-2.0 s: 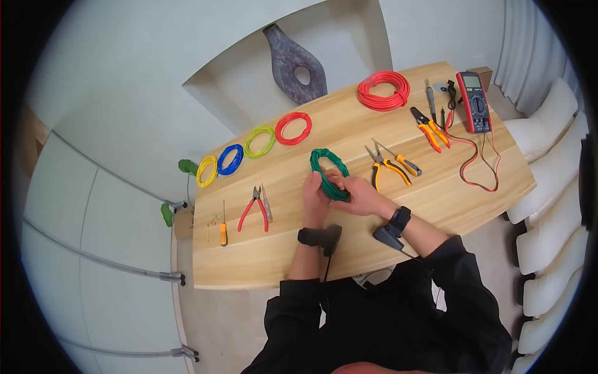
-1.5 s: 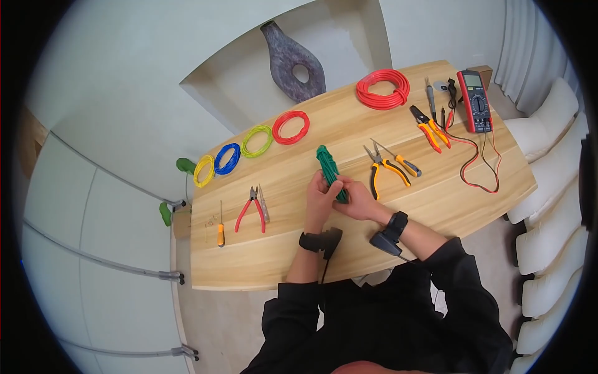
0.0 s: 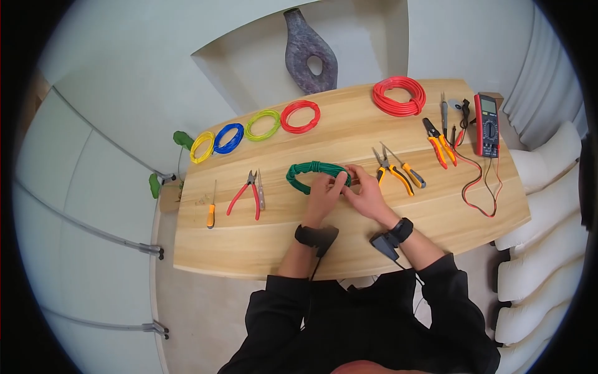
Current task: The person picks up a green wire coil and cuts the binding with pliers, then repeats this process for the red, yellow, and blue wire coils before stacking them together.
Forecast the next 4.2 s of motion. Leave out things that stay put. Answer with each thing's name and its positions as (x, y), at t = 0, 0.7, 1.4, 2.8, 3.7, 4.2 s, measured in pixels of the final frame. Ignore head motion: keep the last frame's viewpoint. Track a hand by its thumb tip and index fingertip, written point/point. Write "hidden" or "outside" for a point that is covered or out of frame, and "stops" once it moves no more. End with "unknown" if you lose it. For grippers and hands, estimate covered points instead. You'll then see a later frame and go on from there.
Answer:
dark green wire coil: (319, 178) (353, 176) (344, 181) stops
left hand: (345, 175)/(347, 172) (306, 160)/(313, 160) (308, 163)/(322, 175) (311, 166)/(322, 176) (314, 164)/(326, 173) (313, 165)/(327, 172)
right hand: (342, 186)/(344, 166) (364, 165)/(363, 164) (369, 157)/(355, 170) (372, 156)/(354, 175) stops

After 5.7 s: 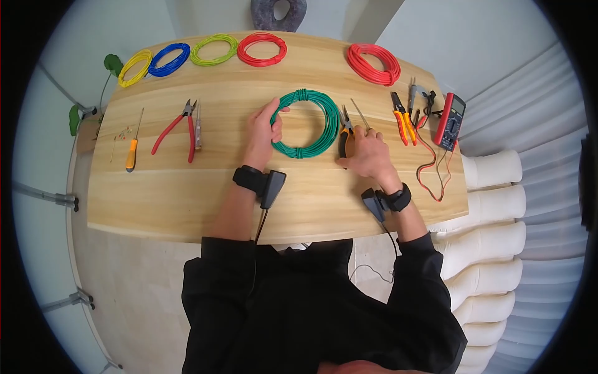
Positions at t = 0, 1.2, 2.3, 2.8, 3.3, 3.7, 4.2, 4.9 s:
orange and black needle-nose pliers: (349, 133) (356, 120) (340, 131) (339, 136) (337, 140) (335, 139) (336, 133) (341, 131)
left hand: (274, 99)/(287, 110) (270, 95)/(279, 107) (272, 97)/(272, 115) stops
right hand: (342, 162)/(360, 136) (352, 141)/(363, 103) (348, 145)/(353, 119) (348, 154)/(347, 129) (344, 159)/(340, 139) (340, 162)/(334, 140) (345, 153)/(345, 123) (351, 148)/(353, 119)

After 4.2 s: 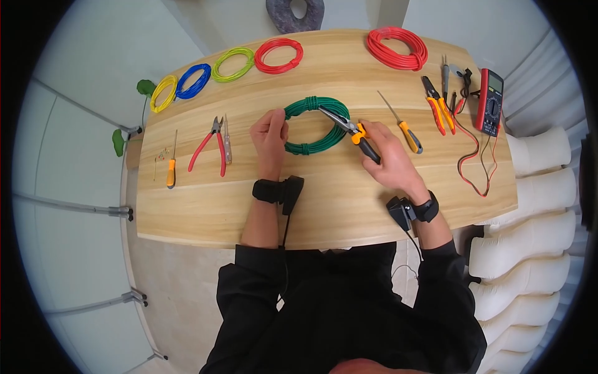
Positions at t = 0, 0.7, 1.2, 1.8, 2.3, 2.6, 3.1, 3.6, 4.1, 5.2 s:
dark green wire coil: (314, 125) (316, 126) (318, 127) (306, 122) (303, 119) (303, 120) (304, 120) (308, 120) (309, 121) (314, 132)
orange and black needle-nose pliers: (356, 134) (361, 131) (362, 137) (369, 129) (354, 140) stops
left hand: (278, 109)/(282, 127) (281, 108)/(286, 127) (285, 112)/(292, 121) (272, 107)/(286, 112) (263, 106)/(282, 109) (252, 106)/(284, 108) (256, 105)/(287, 108) (267, 105)/(288, 111) (268, 105)/(289, 110) (278, 105)/(293, 120)
right hand: (367, 155)/(363, 122) (374, 148)/(370, 117) (373, 152)/(365, 128) (376, 147)/(371, 118) (366, 156)/(358, 130) (366, 157)/(358, 130) (362, 154)/(357, 131) stops

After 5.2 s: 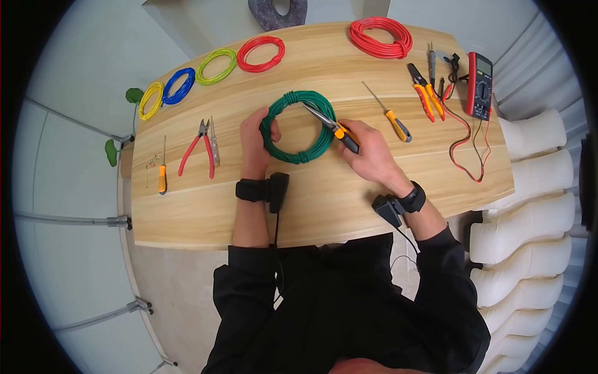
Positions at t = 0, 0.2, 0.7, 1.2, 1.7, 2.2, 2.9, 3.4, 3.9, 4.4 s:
dark green wire coil: (298, 127) (303, 136) (301, 137) (303, 132) (305, 129) (312, 130) (316, 129) (308, 125) (289, 123) (296, 125)
orange and black needle-nose pliers: (338, 131) (338, 130) (339, 132) (333, 141) (327, 150) (333, 149) (334, 150) (331, 151) (340, 139) (353, 120)
left hand: (260, 103)/(276, 117) (274, 109)/(282, 119) (286, 116)/(281, 115) (272, 112)/(279, 107) (281, 117)/(284, 109) (299, 124)/(294, 119) (301, 125)/(297, 122) (294, 123)/(291, 118) (267, 107)/(271, 110) (263, 106)/(269, 120)
right hand: (345, 145)/(343, 122) (343, 145)/(342, 121) (345, 145)/(343, 121) (341, 161)/(328, 149) (339, 171)/(326, 163) (348, 175)/(331, 160) (346, 175)/(334, 149) (350, 176)/(328, 148) (354, 162)/(336, 142) (356, 147)/(345, 125)

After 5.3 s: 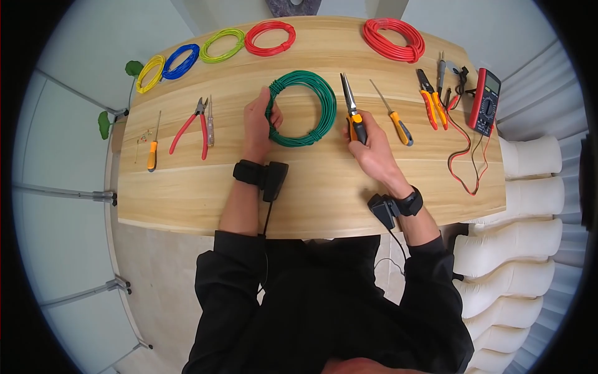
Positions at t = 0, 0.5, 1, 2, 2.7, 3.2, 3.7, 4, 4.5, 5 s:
orange and black needle-nose pliers: (355, 117) (350, 120) (335, 133) (339, 132) (360, 111) (349, 127) stops
left hand: (263, 86)/(272, 109) (261, 85)/(277, 106) (262, 85)/(280, 107) (258, 86)/(273, 106) (252, 86)/(273, 107) (275, 89)/(288, 108) (285, 93)/(298, 110) (287, 94)/(299, 111) (285, 94)/(296, 110) (279, 95)/(291, 110)
right hand: (353, 141)/(351, 117) (350, 143)/(345, 120) (345, 158)/(328, 140) (349, 155)/(336, 132) (357, 140)/(349, 112) (353, 144)/(347, 113) (349, 146)/(343, 118) (350, 143)/(343, 116) (358, 143)/(349, 112) (357, 142)/(349, 111)

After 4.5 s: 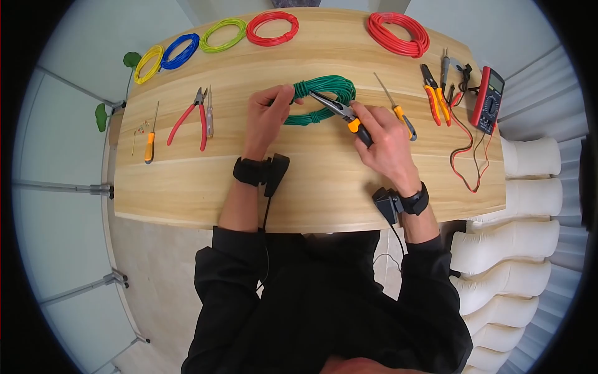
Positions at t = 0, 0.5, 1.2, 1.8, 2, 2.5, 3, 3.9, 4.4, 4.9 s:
dark green wire coil: (316, 100) (312, 102) (312, 103) (303, 95) (297, 92) (309, 105) (311, 107) (342, 100) (343, 94) (313, 76)
orange and black needle-nose pliers: (352, 120) (352, 121) (354, 125) (363, 109) (364, 109) (360, 106) (367, 104) (396, 97) (391, 98) (368, 109)
left hand: (289, 84)/(300, 101) (283, 85)/(294, 101) (292, 89)/(296, 103) (285, 84)/(292, 93) (276, 79)/(282, 90) (277, 81)/(288, 94) (286, 84)/(293, 94) (330, 122)/(329, 107) (330, 122)/(332, 111) (302, 93)/(310, 84)
right hand: (362, 136)/(355, 105) (362, 135)/(355, 103) (361, 138)/(351, 109) (363, 125)/(366, 93) (358, 124)/(362, 98) (362, 128)/(351, 112) (373, 128)/(353, 107) (403, 120)/(385, 93) (391, 125)/(378, 93) (366, 131)/(357, 107)

